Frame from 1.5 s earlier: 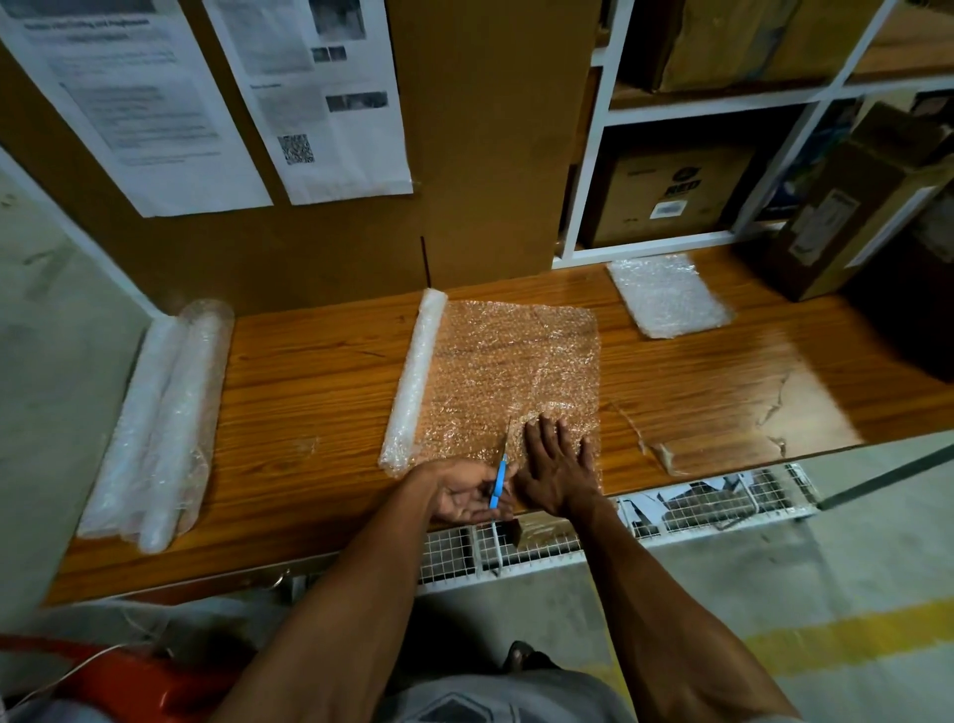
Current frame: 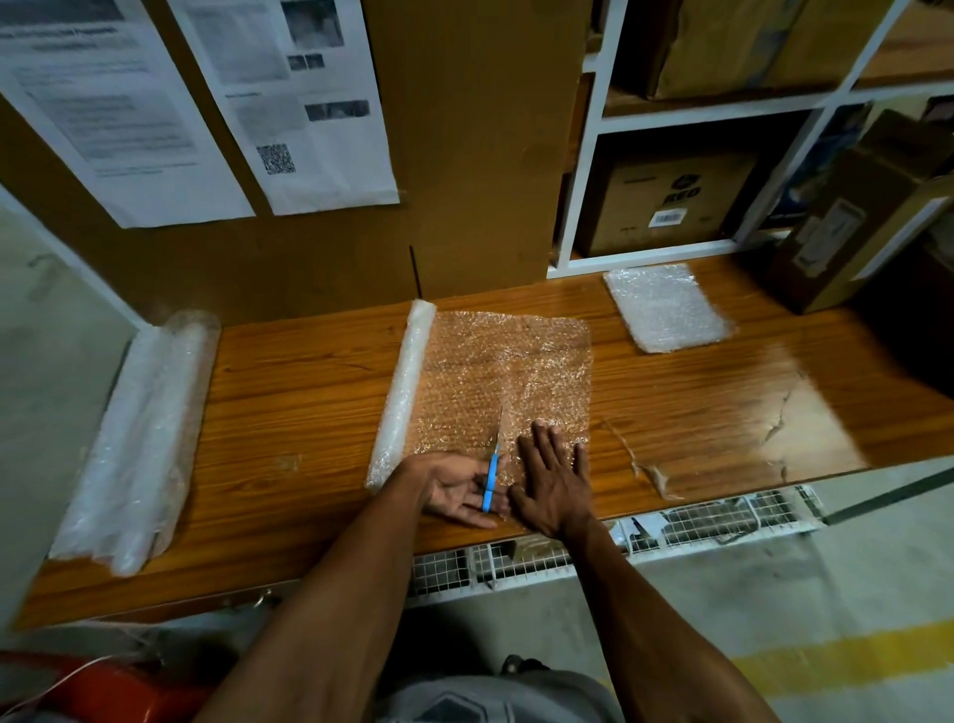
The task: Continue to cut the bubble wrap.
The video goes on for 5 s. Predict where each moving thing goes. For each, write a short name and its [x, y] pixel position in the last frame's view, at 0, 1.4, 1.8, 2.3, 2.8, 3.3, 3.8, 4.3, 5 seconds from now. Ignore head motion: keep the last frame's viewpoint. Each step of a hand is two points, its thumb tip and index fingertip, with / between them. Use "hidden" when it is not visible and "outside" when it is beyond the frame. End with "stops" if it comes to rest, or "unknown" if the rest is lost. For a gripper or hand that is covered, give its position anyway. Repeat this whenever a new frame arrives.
blue-handled scissors: [492, 474] [499, 453] [504, 442] [502, 428] [502, 418] [505, 411] [511, 395] [513, 389] [517, 367]
left hand: [506, 473]/[512, 468] [512, 455]/[516, 457] [517, 442]/[520, 462] [510, 438]/[513, 447] [517, 414]/[515, 437] [513, 419]/[516, 425] [520, 394]/[521, 416] [518, 396]/[523, 403] [527, 365]/[526, 383]
right hand: [509, 479]/[525, 433] [524, 465]/[544, 421] [529, 444]/[545, 424] [520, 448]/[531, 405] [510, 446]/[529, 404] [518, 461]/[531, 388] [532, 415]/[532, 364] [530, 415]/[541, 358] [532, 419]/[541, 343]

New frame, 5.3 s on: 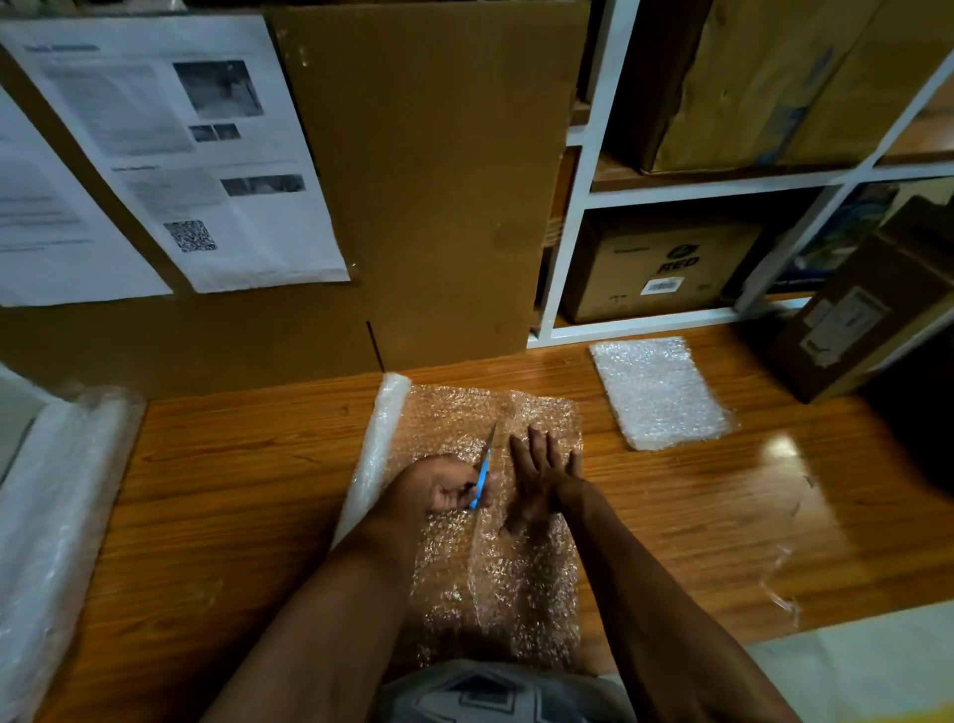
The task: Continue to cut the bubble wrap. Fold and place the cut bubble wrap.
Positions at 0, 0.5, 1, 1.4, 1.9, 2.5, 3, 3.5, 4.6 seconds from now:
blue-handled scissors: [483, 474] [487, 461] [485, 443] [491, 439] [490, 408] [444, 432] [444, 454] [450, 480] [450, 480]
piece of bubble wrap: hidden hidden hidden hidden hidden [526, 530] [531, 543] [529, 544] [544, 495]
left hand: [491, 482]/[495, 489] [493, 463]/[495, 481] [496, 450]/[497, 463] [499, 442]/[501, 459] [498, 423]/[503, 425] [433, 441]/[424, 439] [418, 437]/[419, 436] [493, 503]/[477, 500] [517, 436]/[533, 411]
right hand: [508, 537]/[518, 435] [495, 473]/[510, 417] [495, 475]/[521, 405] [491, 474]/[525, 403] [494, 474]/[523, 401] [497, 472]/[524, 418] [526, 497]/[557, 469] [578, 525]/[608, 509] [622, 456]/[620, 440]

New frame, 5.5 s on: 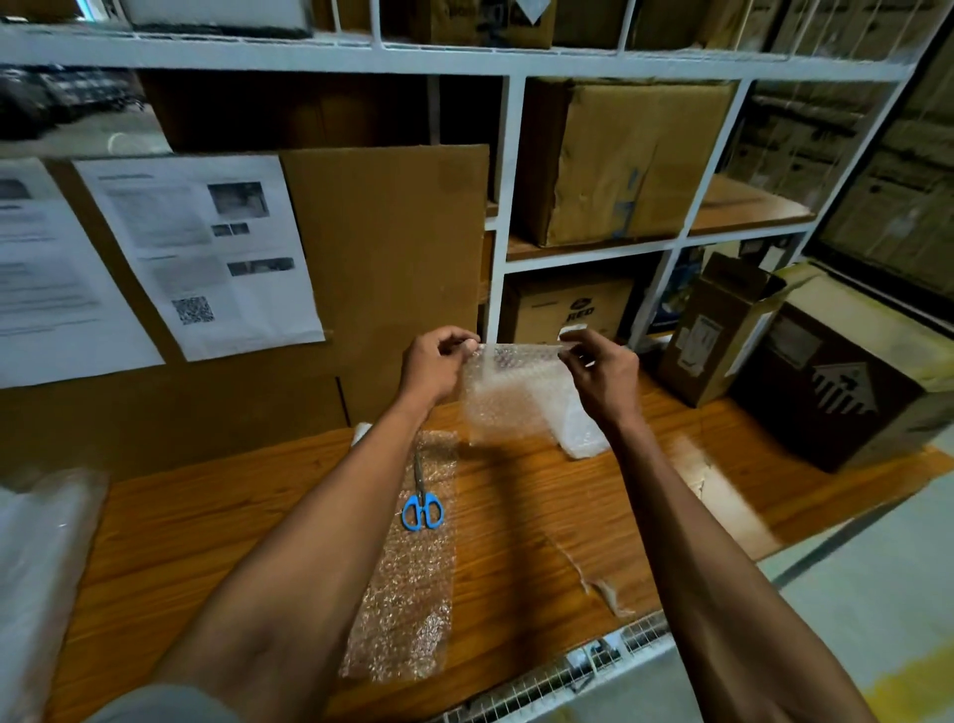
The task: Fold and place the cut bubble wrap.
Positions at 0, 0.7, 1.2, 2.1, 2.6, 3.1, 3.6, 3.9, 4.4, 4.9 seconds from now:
piece of bubble wrap: [514, 391] [508, 388] [503, 396] [533, 397] [565, 366] [540, 353] [546, 361] [554, 352] stops
left hand: [470, 344]/[477, 340] [466, 337]/[473, 327] [464, 355]/[471, 339] [514, 336]/[510, 333] [548, 325]/[548, 320] [546, 317]/[544, 313] [535, 320]/[535, 308] [538, 320]/[541, 310] [535, 321]/[537, 310] [534, 319]/[534, 314]
right hand: [562, 354]/[563, 340] [555, 353]/[563, 331] [554, 360]/[553, 354] [582, 344]/[583, 359] [611, 312]/[606, 323] [582, 348]/[581, 344] [582, 336]/[582, 343] [585, 324]/[587, 330] [584, 309]/[584, 313] [586, 306]/[594, 310]

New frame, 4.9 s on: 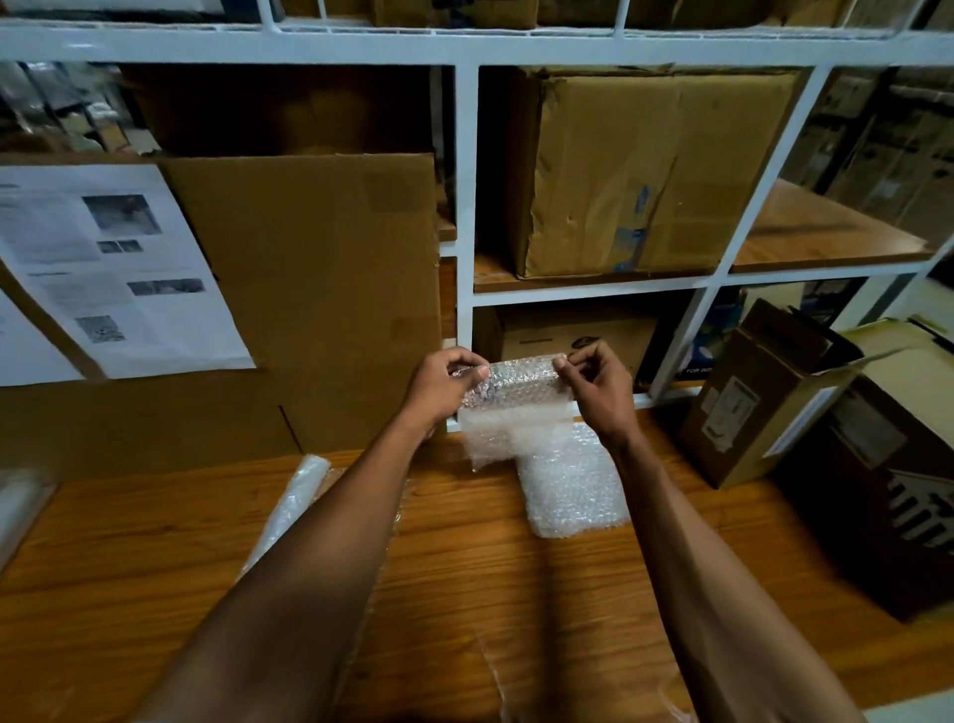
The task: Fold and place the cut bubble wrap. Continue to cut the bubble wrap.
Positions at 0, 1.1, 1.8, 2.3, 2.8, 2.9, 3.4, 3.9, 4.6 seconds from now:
blue-handled scissors: [350, 563] [350, 563] [350, 563] [350, 563] [358, 514] [357, 541] [346, 559] [359, 553] [329, 562]
small roll of bubble wrap: [286, 511] [286, 511] [286, 511] [286, 511] [243, 585] [239, 587] [229, 589] [254, 562] [253, 597]
piece of bubble wrap: [516, 410] [572, 482] [568, 483] [559, 476] [568, 474] stops
left hand: [486, 371]/[486, 366] [543, 424]/[543, 423] [547, 429]/[542, 414] [497, 458]/[495, 453] [374, 550]/[377, 540] [351, 570]/[350, 557] [339, 577]/[316, 574] [350, 566]/[329, 580] [324, 603]/[322, 598]
right hand: [556, 362]/[568, 367] [593, 419]/[595, 420] [587, 427]/[589, 415] [578, 454]/[571, 437] [434, 554]/[437, 548] [403, 568]/[412, 564] [362, 609]/[376, 607] [365, 597]/[365, 594] [367, 597]/[359, 583]

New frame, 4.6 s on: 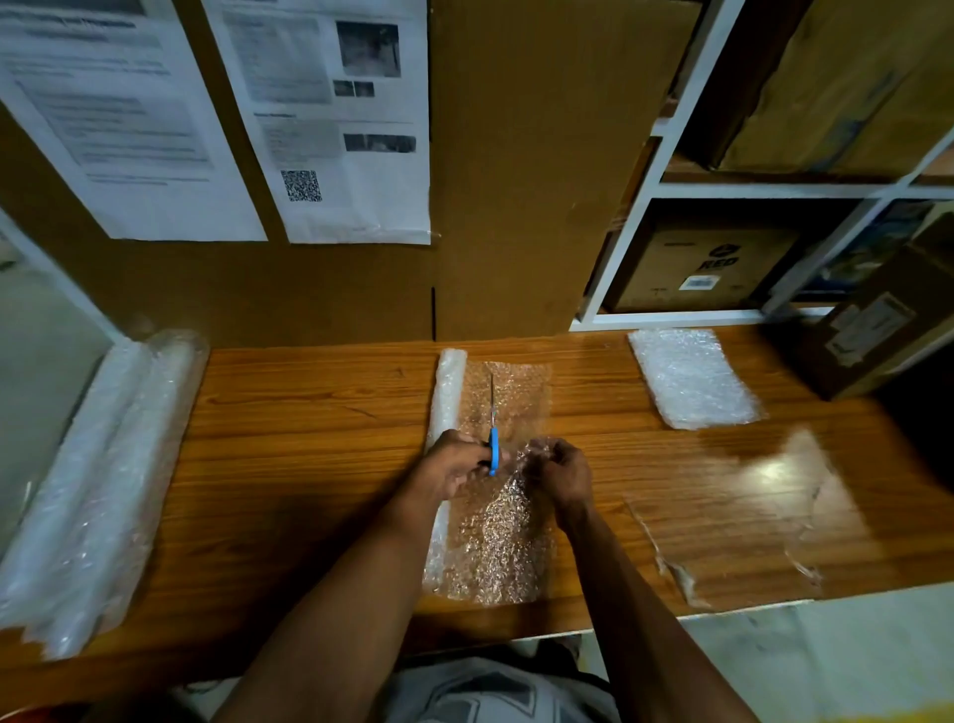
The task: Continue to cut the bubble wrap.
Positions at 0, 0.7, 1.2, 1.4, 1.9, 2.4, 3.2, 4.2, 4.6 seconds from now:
blue-handled scissors: [493, 434] [456, 416] [413, 435] [437, 469] [442, 549] [446, 615] [427, 638] [459, 618] [463, 618]
small roll of bubble wrap: [443, 455] [427, 416] [409, 419] [411, 413] [412, 427] stops
left hand: [507, 464]/[497, 461] [452, 442]/[447, 436] [410, 461]/[403, 463] [455, 486]/[437, 490] [455, 579]/[452, 576] [458, 636]/[452, 648] [439, 660]/[437, 673] [471, 647]/[464, 645] [468, 645]/[472, 649]
right hand: [535, 463]/[529, 452] [578, 455]/[597, 432] [530, 511]/[545, 466] [483, 534]/[498, 502] [487, 575]/[491, 544] [495, 563]/[496, 550] [496, 585]/[505, 560] [504, 581]/[492, 567] [506, 594]/[495, 577]

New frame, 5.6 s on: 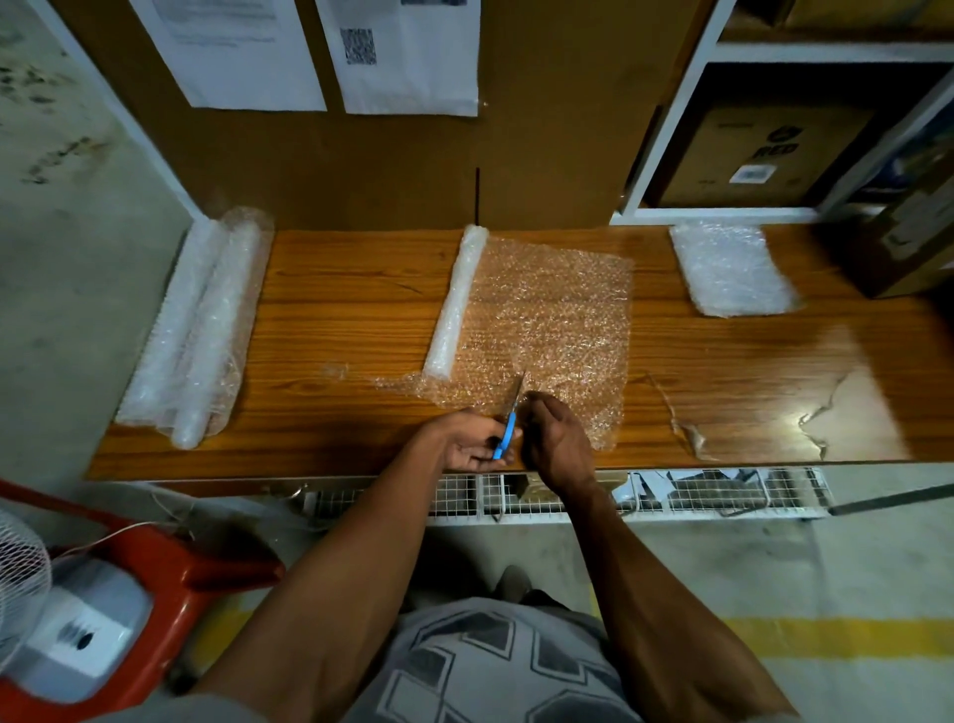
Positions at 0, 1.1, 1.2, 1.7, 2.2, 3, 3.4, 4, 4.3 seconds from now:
blue-handled scissors: [510, 423] [522, 399] [524, 396] [526, 391] [528, 375] [530, 362] [529, 355] [536, 339] [536, 336]
left hand: [519, 437]/[518, 440] [531, 405]/[526, 417] [534, 401]/[529, 410] [537, 403]/[531, 408] [540, 380]/[538, 392] [536, 366]/[538, 383] [534, 366]/[538, 370] [545, 343]/[546, 352] [541, 345]/[544, 350]
right hand: [533, 434]/[529, 409] [539, 390]/[554, 357] stops

